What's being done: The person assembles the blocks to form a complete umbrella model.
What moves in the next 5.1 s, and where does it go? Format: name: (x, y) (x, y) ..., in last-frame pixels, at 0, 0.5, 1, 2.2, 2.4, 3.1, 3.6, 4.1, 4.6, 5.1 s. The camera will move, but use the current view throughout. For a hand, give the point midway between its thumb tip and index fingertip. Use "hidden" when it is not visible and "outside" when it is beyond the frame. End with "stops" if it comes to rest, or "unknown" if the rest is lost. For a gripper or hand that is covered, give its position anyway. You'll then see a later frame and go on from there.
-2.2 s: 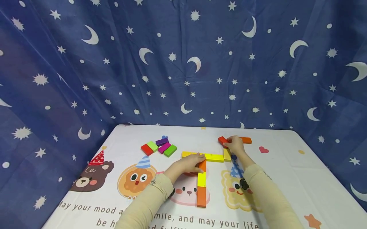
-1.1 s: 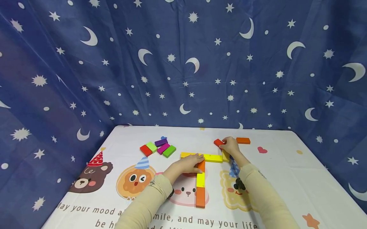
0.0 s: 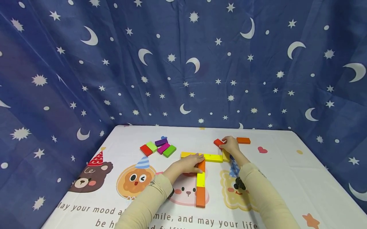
orange wooden block: (244, 141) (244, 141) (244, 141) (243, 141) (243, 141) (243, 141) (243, 143) (243, 144) (238, 140) (229, 137)
right hand: (220, 143) (223, 142) (230, 141) (246, 143) (247, 142) (246, 140) (247, 145) (246, 145) (241, 141) (232, 139)

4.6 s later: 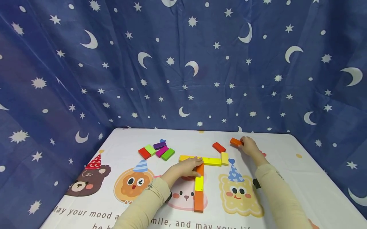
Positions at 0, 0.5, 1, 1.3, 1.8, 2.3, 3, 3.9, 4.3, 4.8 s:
orange wooden block: (236, 142) (228, 140) (220, 140) (215, 139) (208, 138) (205, 140) stops
right hand: (240, 144) (230, 142) (222, 140) (217, 140) (211, 139) (208, 141) (209, 142) (210, 142) (212, 140) (214, 142)

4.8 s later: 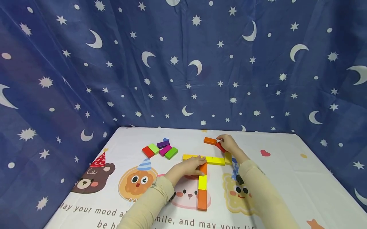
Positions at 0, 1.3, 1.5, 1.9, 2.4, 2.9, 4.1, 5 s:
left hand: (206, 168) (205, 168) (205, 168) (205, 167) (206, 168) (202, 169) (177, 162) (170, 156)
right hand: (217, 141) (220, 153) (219, 155) (218, 159) (215, 161) (212, 162) (204, 167) (204, 166)

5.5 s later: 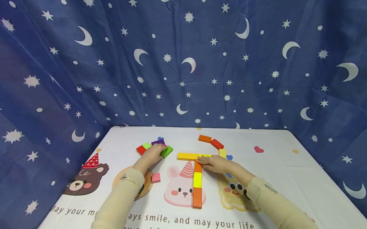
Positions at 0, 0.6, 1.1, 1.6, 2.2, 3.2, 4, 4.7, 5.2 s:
green wooden block: (166, 151) (166, 152) (167, 152) (168, 152) (171, 149) (174, 150) stops
left hand: (165, 153) (165, 152) (168, 153) (168, 153) (172, 149) (175, 151) stops

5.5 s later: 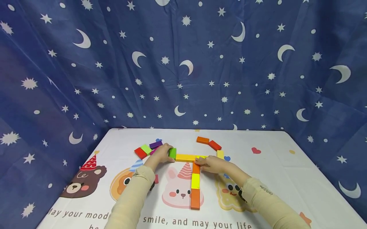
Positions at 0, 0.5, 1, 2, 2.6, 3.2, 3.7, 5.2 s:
left hand: (174, 154) (174, 155) (173, 154) (170, 152) (163, 148) (159, 150) (156, 152) (157, 152)

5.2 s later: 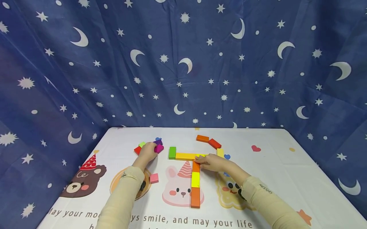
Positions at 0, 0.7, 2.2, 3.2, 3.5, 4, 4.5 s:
magenta wooden block: (159, 149) (167, 139) (179, 141) stops
left hand: (156, 151) (166, 142) (178, 141) stops

